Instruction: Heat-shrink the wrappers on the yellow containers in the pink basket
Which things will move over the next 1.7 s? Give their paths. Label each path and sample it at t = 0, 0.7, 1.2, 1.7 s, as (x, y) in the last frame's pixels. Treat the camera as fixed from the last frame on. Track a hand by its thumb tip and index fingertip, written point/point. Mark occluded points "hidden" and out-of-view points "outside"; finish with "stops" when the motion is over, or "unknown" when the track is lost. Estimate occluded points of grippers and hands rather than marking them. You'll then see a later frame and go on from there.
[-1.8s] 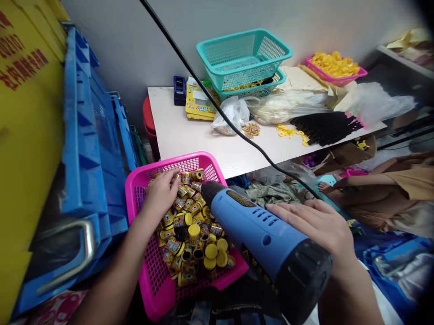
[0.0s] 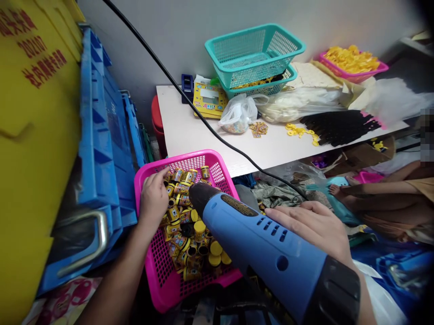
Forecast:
blue heat gun: (271, 253) (295, 256) (307, 276) (288, 260)
left hand: (162, 181)/(170, 169) (170, 181)/(174, 172) (192, 193)/(186, 174) (171, 186)/(174, 173)
right hand: (287, 225)/(269, 212) (323, 239)/(290, 218) (343, 268)/(307, 233) (309, 237)/(280, 218)

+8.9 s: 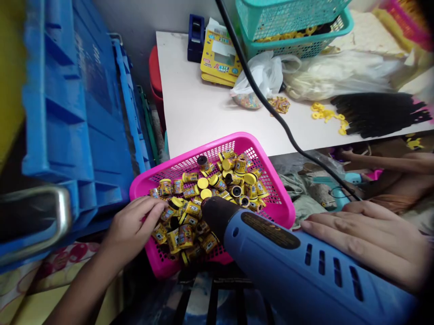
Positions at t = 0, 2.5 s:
pink basket of yellow containers: (212, 203) (200, 209)
left hand: (164, 205)/(166, 209) (146, 226)/(157, 217)

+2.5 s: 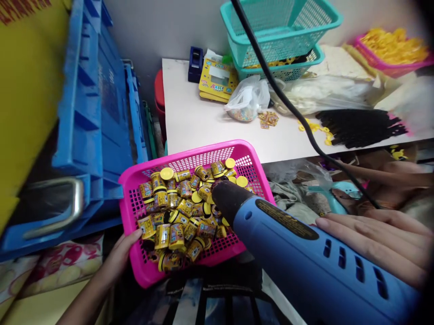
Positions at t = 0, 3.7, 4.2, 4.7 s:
blue heat gun: (312, 262) hidden hidden (237, 116)
pink basket of yellow containers: (195, 211) (212, 206) (214, 209) (217, 213)
left hand: (143, 225)/(154, 219) (186, 227)/(198, 214) (149, 231)/(144, 219) (154, 232)/(153, 215)

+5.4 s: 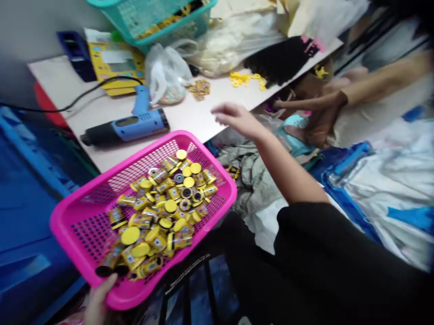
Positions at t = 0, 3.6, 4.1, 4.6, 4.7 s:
pink basket of yellow containers: (148, 218) (116, 259) stops
gray-green woven sack: (254, 181) (250, 207) (255, 216) (258, 211) (259, 210)
small yellow container: hidden hidden hidden (213, 198) (198, 198)
left hand: (123, 265)/(117, 255) (208, 251)/(210, 236) (202, 252)/(218, 234) (204, 245)/(217, 234) (204, 245)/(217, 232)
right hand: (212, 120)/(209, 117) (299, 186)/(304, 191) (186, 203)/(185, 186) (205, 198)/(209, 191) (187, 204)/(188, 196)

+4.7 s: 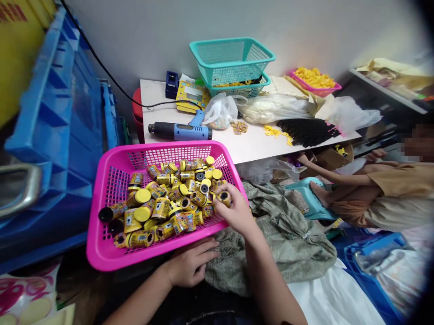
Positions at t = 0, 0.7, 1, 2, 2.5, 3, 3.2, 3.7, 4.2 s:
gray-green woven sack: (278, 239) (267, 244) (273, 241) (271, 245) (271, 247) (269, 247) (272, 245) stops
small yellow container: hidden hidden (200, 189) (230, 175) (240, 187) hidden hidden hidden hidden
small yellow container: hidden hidden hidden hidden hidden hidden hidden (221, 191) (233, 202)
right hand: (213, 201)/(214, 195) (250, 204)/(256, 192) (199, 195)/(196, 189) (231, 153)/(219, 167) (253, 168)/(228, 173) (234, 186)/(234, 180) (208, 192)/(214, 186) (220, 192)/(223, 180) (224, 209)/(222, 188)

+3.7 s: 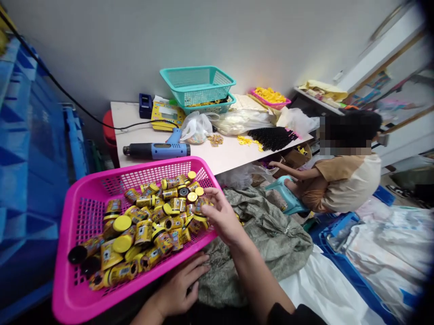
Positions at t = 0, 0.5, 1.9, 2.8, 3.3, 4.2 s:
small yellow container: (203, 206) (214, 214) hidden hidden hidden hidden
small yellow container: hidden hidden (210, 204) (249, 208) hidden hidden
right hand: (201, 207)/(204, 194) (206, 223)/(203, 202) (208, 205)/(209, 200) (245, 209)/(250, 202) (189, 232)/(197, 221) (193, 207)/(193, 191)

